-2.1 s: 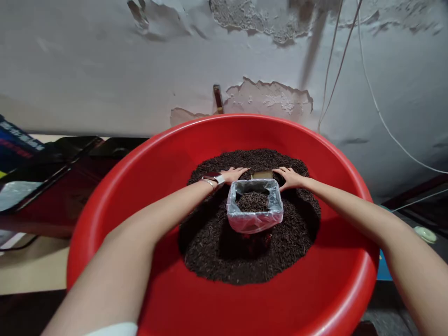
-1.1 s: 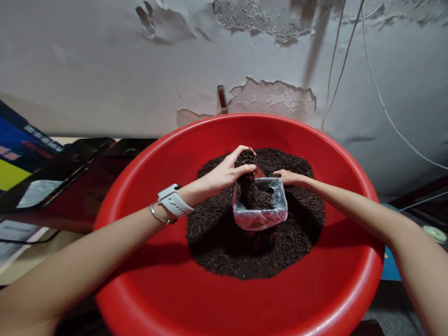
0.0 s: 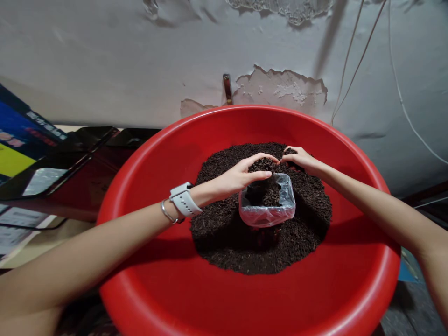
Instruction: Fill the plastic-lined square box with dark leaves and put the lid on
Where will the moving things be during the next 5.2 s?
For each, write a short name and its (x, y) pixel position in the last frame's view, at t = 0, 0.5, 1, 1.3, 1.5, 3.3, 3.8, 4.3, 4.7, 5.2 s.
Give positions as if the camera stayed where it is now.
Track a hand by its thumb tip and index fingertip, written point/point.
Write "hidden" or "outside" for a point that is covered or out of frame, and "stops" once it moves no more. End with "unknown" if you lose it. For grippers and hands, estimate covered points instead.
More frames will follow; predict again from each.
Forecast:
handful of dark leaves: (289, 159) (290, 155) (289, 152) (276, 164) (274, 166) hidden hidden hidden hidden hidden
handful of dark leaves: hidden hidden hidden hidden hidden hidden hidden (239, 168) (245, 145) (252, 150)
left hand: (272, 174)/(278, 163) (273, 168)/(282, 163) (270, 166)/(276, 150) (253, 144)/(256, 137) (251, 142)/(254, 137) (250, 197)/(243, 198) unknown
right hand: (281, 161)/(284, 159) (280, 158)/(283, 155) (277, 154)/(281, 151) (263, 165)/(267, 162) (262, 166)/(266, 165) (286, 193)/(300, 202) (285, 199)/(289, 188) unknown

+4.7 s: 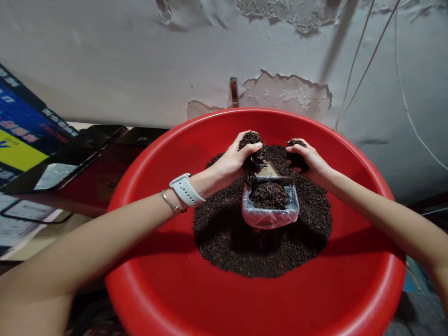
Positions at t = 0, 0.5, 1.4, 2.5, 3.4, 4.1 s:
clear plastic liner bag: (270, 204) (270, 204) (270, 204) (270, 204) (269, 203) (271, 188)
handful of dark leaves: (251, 147) (258, 153) (257, 156) hidden hidden hidden
handful of dark leaves: (296, 153) (294, 153) (294, 152) (280, 165) hidden hidden
left hand: (262, 146)/(256, 137) (271, 157)/(266, 141) (270, 158)/(271, 150) (228, 189)/(238, 174) (261, 171)/(261, 186) (253, 167)/(256, 164)
right hand: (287, 150)/(291, 145) (285, 152)/(287, 144) (285, 150)/(288, 143) (273, 167)/(273, 160) (276, 176)/(277, 184) (293, 174)/(294, 165)

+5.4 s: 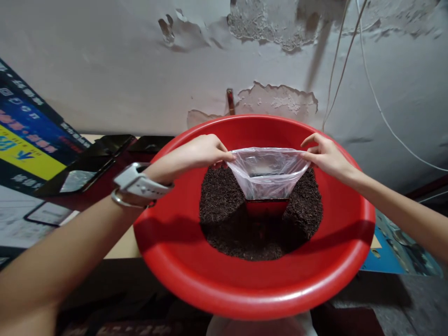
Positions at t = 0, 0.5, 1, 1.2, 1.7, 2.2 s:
clear plastic liner bag: (268, 173) (268, 183) (266, 179) stops
left hand: (240, 156)/(227, 165) (247, 205)/(250, 214) (254, 180)/(254, 175) (252, 138)/(253, 140) (243, 155)/(241, 158) (239, 154)/(238, 154)
right hand: (299, 154)/(301, 149) (296, 204)/(292, 211) (293, 154)/(294, 162) (295, 135)/(296, 137) (285, 163)/(292, 157) (288, 147)/(290, 150)

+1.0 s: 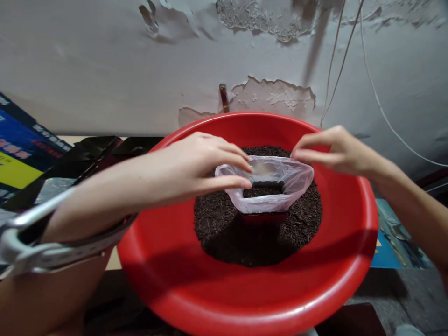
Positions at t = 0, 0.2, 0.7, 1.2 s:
left hand: (250, 188)/(251, 181) (247, 140)/(249, 141) (238, 157)/(237, 159) (235, 156)/(234, 155)
right hand: (293, 157)/(294, 164) (294, 134)/(295, 136) (283, 162)/(290, 156) (286, 146)/(288, 149)

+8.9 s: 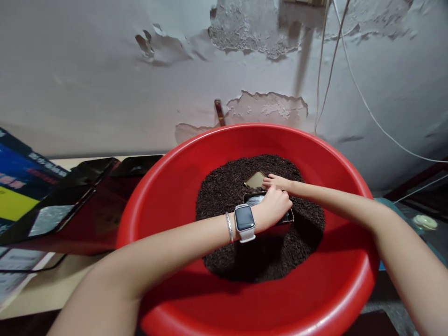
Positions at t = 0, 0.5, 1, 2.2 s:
clear plastic liner bag: (258, 201) (281, 214) (282, 213) hidden
dark rectangular tin lid with gold underside: (269, 168) (276, 160) hidden (277, 204)
left hand: (281, 203)/(280, 206) (283, 213)/(279, 210) (282, 214)/(280, 210) (276, 199)/(271, 189)

